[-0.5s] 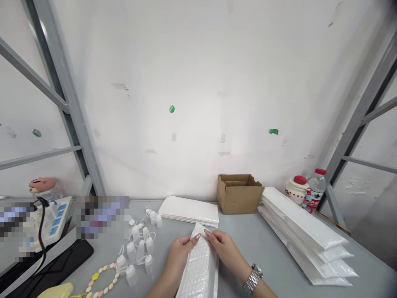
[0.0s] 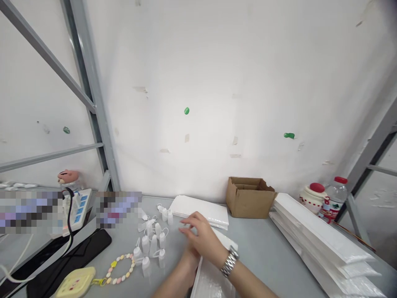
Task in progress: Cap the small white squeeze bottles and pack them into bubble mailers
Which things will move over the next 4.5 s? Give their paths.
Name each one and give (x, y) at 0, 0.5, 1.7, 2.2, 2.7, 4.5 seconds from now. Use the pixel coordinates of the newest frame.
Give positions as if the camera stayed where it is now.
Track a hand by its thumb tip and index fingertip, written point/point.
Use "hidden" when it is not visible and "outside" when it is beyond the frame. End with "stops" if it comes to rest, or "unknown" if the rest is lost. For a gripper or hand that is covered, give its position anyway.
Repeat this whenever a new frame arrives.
small white squeeze bottle: (163, 239) (179, 227) (221, 233) hidden hidden hidden
right hand: (183, 227)/(180, 223) (184, 216)/(181, 222) (224, 222)/(225, 233) (216, 229)/(218, 234) (215, 229)/(219, 247) (215, 239)/(216, 238)

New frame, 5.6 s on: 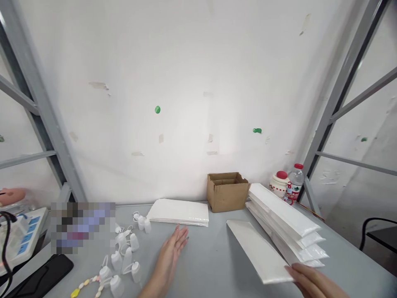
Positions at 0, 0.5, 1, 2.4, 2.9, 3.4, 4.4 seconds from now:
white bubble mailer: (179, 210) (179, 210) (179, 210) (200, 243) (201, 243) (196, 263) (196, 262)
small white squeeze bottle: (136, 272) (136, 272) (136, 272) (136, 272) (136, 272) (169, 232) hidden
left hand: (177, 229)/(183, 224) (183, 236)/(188, 231) (183, 237)/(189, 233) (179, 224)/(184, 220) (194, 241)/(192, 235) (192, 233)/(200, 238) (196, 238)/(198, 251)

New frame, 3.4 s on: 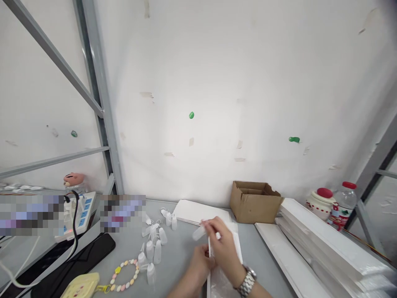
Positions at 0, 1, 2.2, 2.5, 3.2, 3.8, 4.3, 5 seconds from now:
white bubble mailer: (223, 272) (223, 270) (217, 269) (217, 265) (224, 269) stops
small white squeeze bottle: (174, 223) (174, 223) (179, 217) (213, 216) hidden hidden hidden hidden
small white squeeze bottle: (151, 274) (151, 274) (151, 274) (151, 274) (151, 274) (151, 274) (152, 272) (236, 229)
left hand: (219, 239)/(226, 246) (224, 245)/(225, 259) (213, 249)/(214, 243) (218, 247)/(215, 241) (228, 253)/(228, 253) (226, 250)/(226, 252) unknown
right hand: (206, 221)/(201, 230) (232, 238)/(237, 242) (180, 207)/(178, 211) (222, 208)/(219, 211) (229, 235)/(233, 241) (226, 234)/(234, 249) (146, 277)/(150, 262) (243, 226)/(238, 227)

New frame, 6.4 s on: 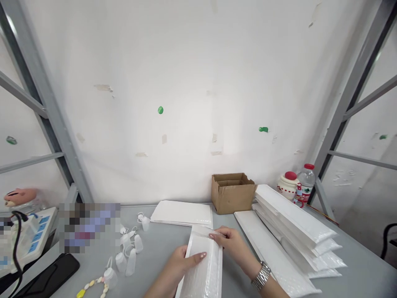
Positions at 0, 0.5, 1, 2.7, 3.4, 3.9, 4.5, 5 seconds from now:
white bubble mailer: (202, 267) (202, 270) (203, 276) (266, 241) (263, 236) stops
white bubble mailer: (183, 213) (183, 213) (183, 213) (183, 213) (182, 213) (189, 218) (198, 258) (198, 261)
left hand: (203, 249)/(206, 250) (205, 256)/(204, 254) (203, 247)/(201, 259) (183, 239)/(185, 233) (182, 234)/(181, 227) unknown
right hand: (210, 233)/(212, 243) (209, 237)/(213, 246) (206, 262)/(216, 267) (278, 269)/(270, 243) (193, 221)/(191, 209) (202, 215)/(201, 214) (214, 225)/(213, 227) (117, 260)/(113, 251)

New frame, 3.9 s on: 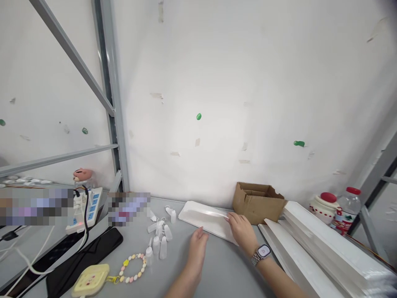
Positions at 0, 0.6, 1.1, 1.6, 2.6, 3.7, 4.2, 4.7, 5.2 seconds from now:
white bubble mailer: (211, 220) (224, 260) (223, 263) (222, 266) (227, 268) (225, 268) (227, 267) stops
small white squeeze bottle: (156, 245) (156, 245) (157, 245) (200, 223) hidden hidden hidden hidden hidden
small white squeeze bottle: (173, 216) (173, 216) (173, 216) (173, 216) (173, 216) (173, 216) (173, 216) (201, 211) (240, 238)
right hand: (227, 219)/(225, 218) (244, 231)/(241, 233) (156, 242)/(153, 233) (212, 214)/(208, 217) (238, 238)/(240, 254) (231, 242)/(241, 260) (179, 208)/(179, 204) (205, 206)/(201, 208) (248, 228)/(244, 227)

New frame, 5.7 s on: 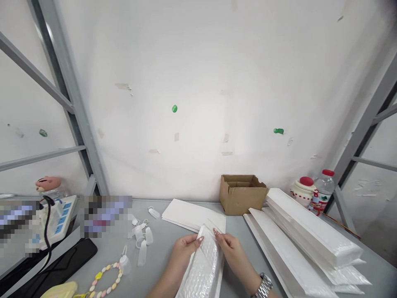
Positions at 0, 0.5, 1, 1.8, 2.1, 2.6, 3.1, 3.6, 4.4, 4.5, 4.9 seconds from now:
white bubble mailer: (203, 265) (205, 262) (206, 259) (205, 268) (203, 267) (206, 267) (205, 272) (305, 230) (287, 245) stops
small white squeeze bottle: (125, 264) (125, 264) (154, 243) hidden hidden hidden hidden hidden hidden hidden hidden
right hand: (216, 231)/(219, 250) (132, 263)/(132, 240) (163, 226)/(162, 235) (213, 226)/(217, 234) (213, 226)/(216, 238) (214, 231)/(215, 237) (210, 247)/(212, 240) (364, 271)/(368, 269) (321, 288)/(315, 271) (319, 294)/(318, 271) (255, 264)/(246, 243)

